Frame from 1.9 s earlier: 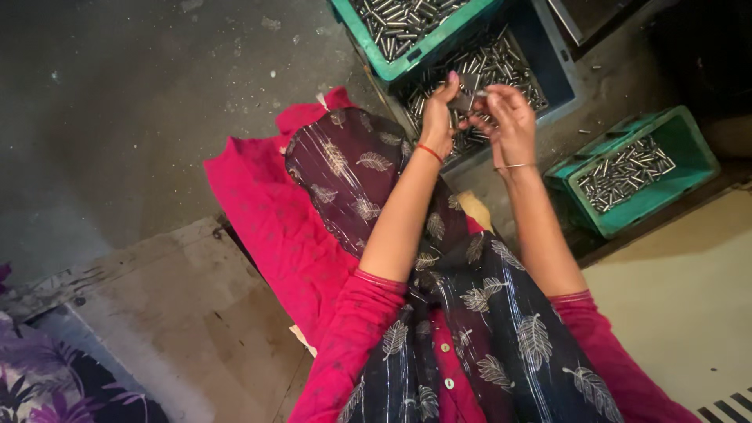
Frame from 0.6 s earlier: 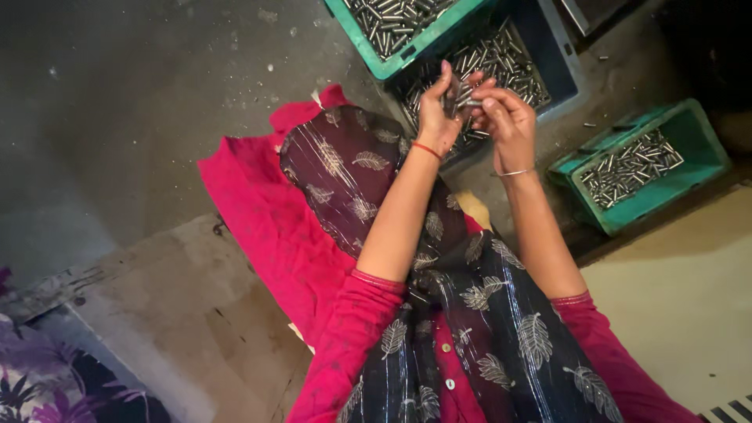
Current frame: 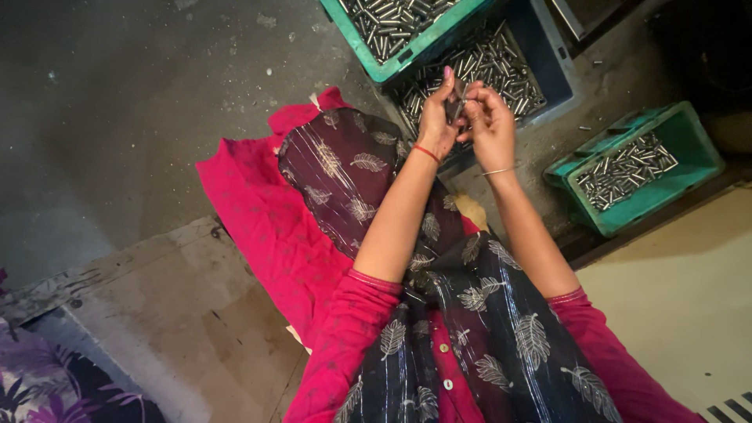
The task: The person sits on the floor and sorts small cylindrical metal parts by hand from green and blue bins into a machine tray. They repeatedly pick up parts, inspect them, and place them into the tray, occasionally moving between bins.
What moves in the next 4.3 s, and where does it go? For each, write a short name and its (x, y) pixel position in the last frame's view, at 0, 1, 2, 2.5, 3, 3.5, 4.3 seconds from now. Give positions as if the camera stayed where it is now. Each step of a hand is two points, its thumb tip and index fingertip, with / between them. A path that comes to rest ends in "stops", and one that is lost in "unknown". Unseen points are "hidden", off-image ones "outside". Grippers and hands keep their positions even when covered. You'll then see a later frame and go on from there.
metal gauge plate with keyhole slot: (455, 103) (452, 94) (412, 98) (441, 119) (418, 103) (434, 109) (380, 83)
small bunch of steel pins: (466, 101) (465, 98) (459, 115) (456, 123) (426, 99) (446, 112) hidden
left hand: (447, 55)/(468, 79) (439, 57)/(469, 60) (393, 71)/(429, 72) (426, 88)/(453, 104) (404, 65)/(427, 69) (423, 80)/(445, 92) (362, 57)/(397, 59)
right hand: (467, 101)/(463, 96) (451, 107)/(466, 90) (435, 122)/(445, 107) (456, 120)/(467, 111) (419, 101)/(417, 86) (446, 117)/(450, 101) (399, 101)/(404, 90)

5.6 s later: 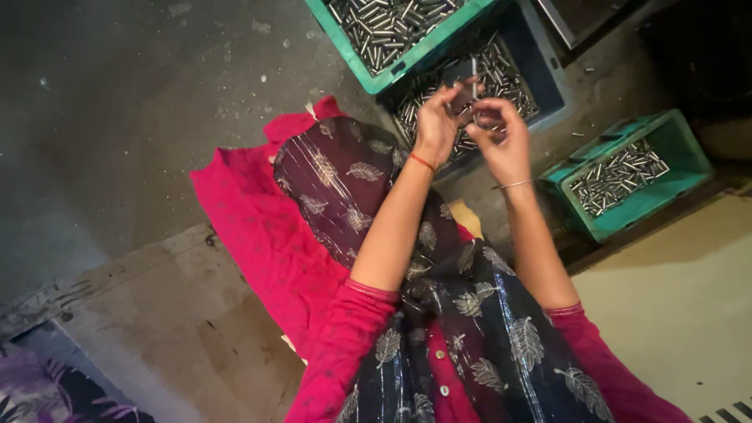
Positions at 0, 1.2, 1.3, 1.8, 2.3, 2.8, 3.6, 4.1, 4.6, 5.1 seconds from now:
metal gauge plate with keyhole slot: (462, 86) (455, 110) (428, 107) (465, 110) (273, 11) (279, 6) (338, 22) (373, 32) stops
left hand: (451, 77)/(464, 75) (441, 81)/(456, 92) (418, 79)/(434, 85) (457, 103)/(466, 102) outside outside (95, 386)/(85, 346) outside outside (152, 194)/(137, 167)
right hand: (466, 129)/(480, 107) (459, 124)/(457, 117) (463, 132)/(462, 123) (473, 126)/(480, 109) (456, 137)/(453, 135) (483, 146)/(480, 146) (488, 143)/(480, 135) (523, 104)/(527, 100) (444, 62)/(437, 62) (296, 84)/(283, 80)

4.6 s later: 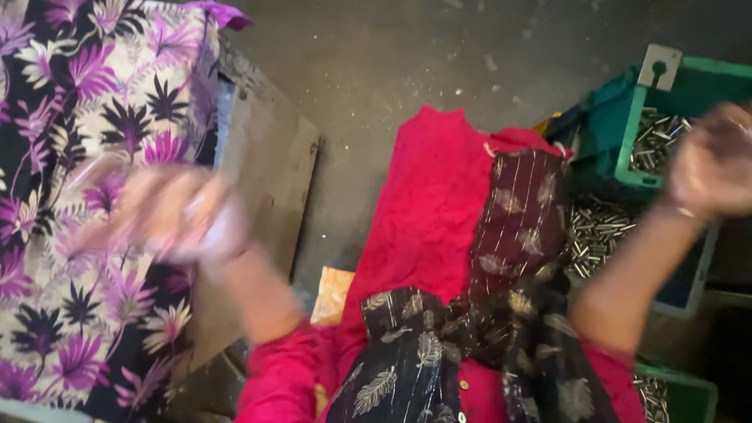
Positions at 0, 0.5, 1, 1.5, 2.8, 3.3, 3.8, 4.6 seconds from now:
left hand: (84, 240)/(100, 197) outside outside outside outside outside outside outside
right hand: outside (603, 34)/(598, 22) (641, 4)/outside (656, 2)/outside (566, 0)/outside outside outside outside

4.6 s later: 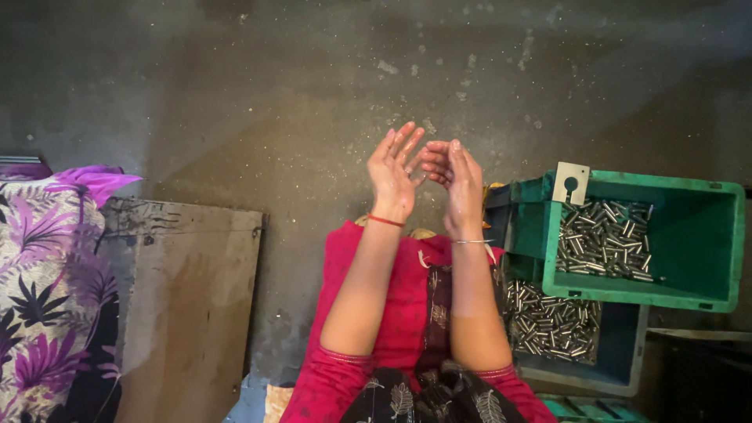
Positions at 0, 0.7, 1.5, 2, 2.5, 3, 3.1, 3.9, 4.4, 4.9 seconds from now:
left hand: (391, 136)/(410, 127) (387, 128)/(407, 114) (384, 124)/(417, 94) (397, 118)/(438, 88) (413, 116)/(470, 94) (424, 121)/(471, 99) (419, 118)/(468, 95) (409, 115)/(454, 98) (397, 133)/(449, 110) (82, 306)/(137, 233)
right hand: (457, 144)/(432, 148) (450, 146)/(426, 149) (435, 154)/(429, 147) (440, 154)/(442, 140) (458, 149)/(461, 135) (458, 150)/(460, 138) (455, 151)/(458, 137) (449, 149)/(455, 140) (443, 154)/(444, 141) (393, 151)/(397, 141)

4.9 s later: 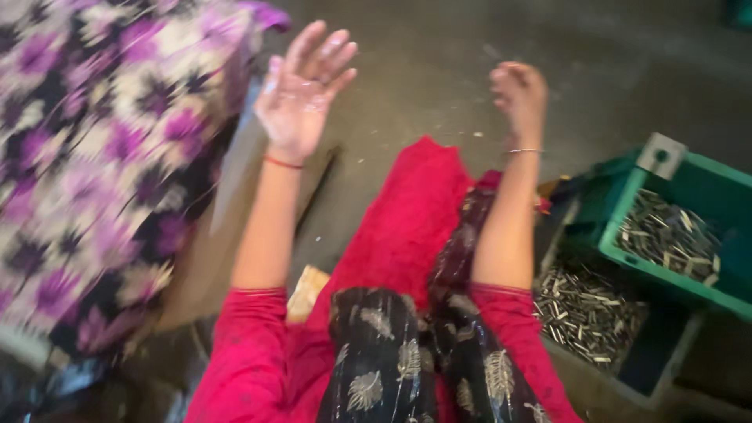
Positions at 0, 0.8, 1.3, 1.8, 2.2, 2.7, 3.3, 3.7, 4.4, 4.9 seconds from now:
left hand: (273, 58)/(320, 27) (34, 207)/(107, 171) outside unknown
right hand: (498, 70)/(504, 65) (598, 86)/(586, 77) (613, 33)/(601, 11) outside unknown

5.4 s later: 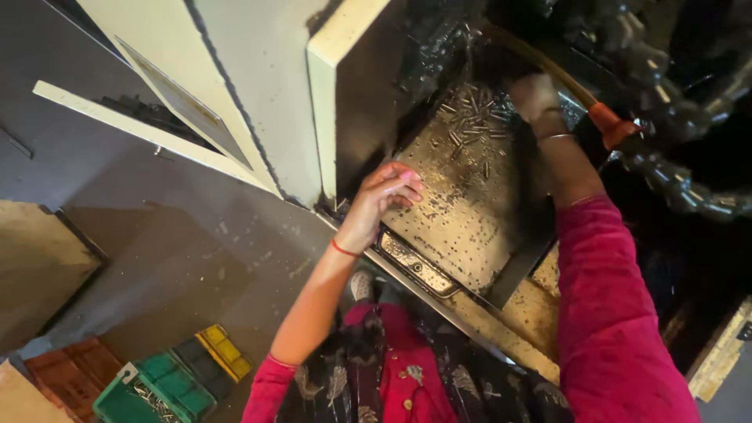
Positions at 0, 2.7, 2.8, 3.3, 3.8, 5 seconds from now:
blue plastic scraper: hidden (592, 163) (580, 171) (531, 205) outside hidden
pile of oily steel pins: (474, 115) (435, 271) (435, 271) (442, 242) (458, 242) (443, 227)
left hand: (404, 175)/(412, 177) outside (657, 326)/(663, 307) (547, 180)/(568, 160) (434, 177)/(443, 169) (417, 192)/(426, 188)
right hand: (509, 90)/(506, 87) (622, 199)/(638, 191) (611, 214)/(624, 207) (579, 237)/(562, 215) outside (475, 221)/(471, 191)

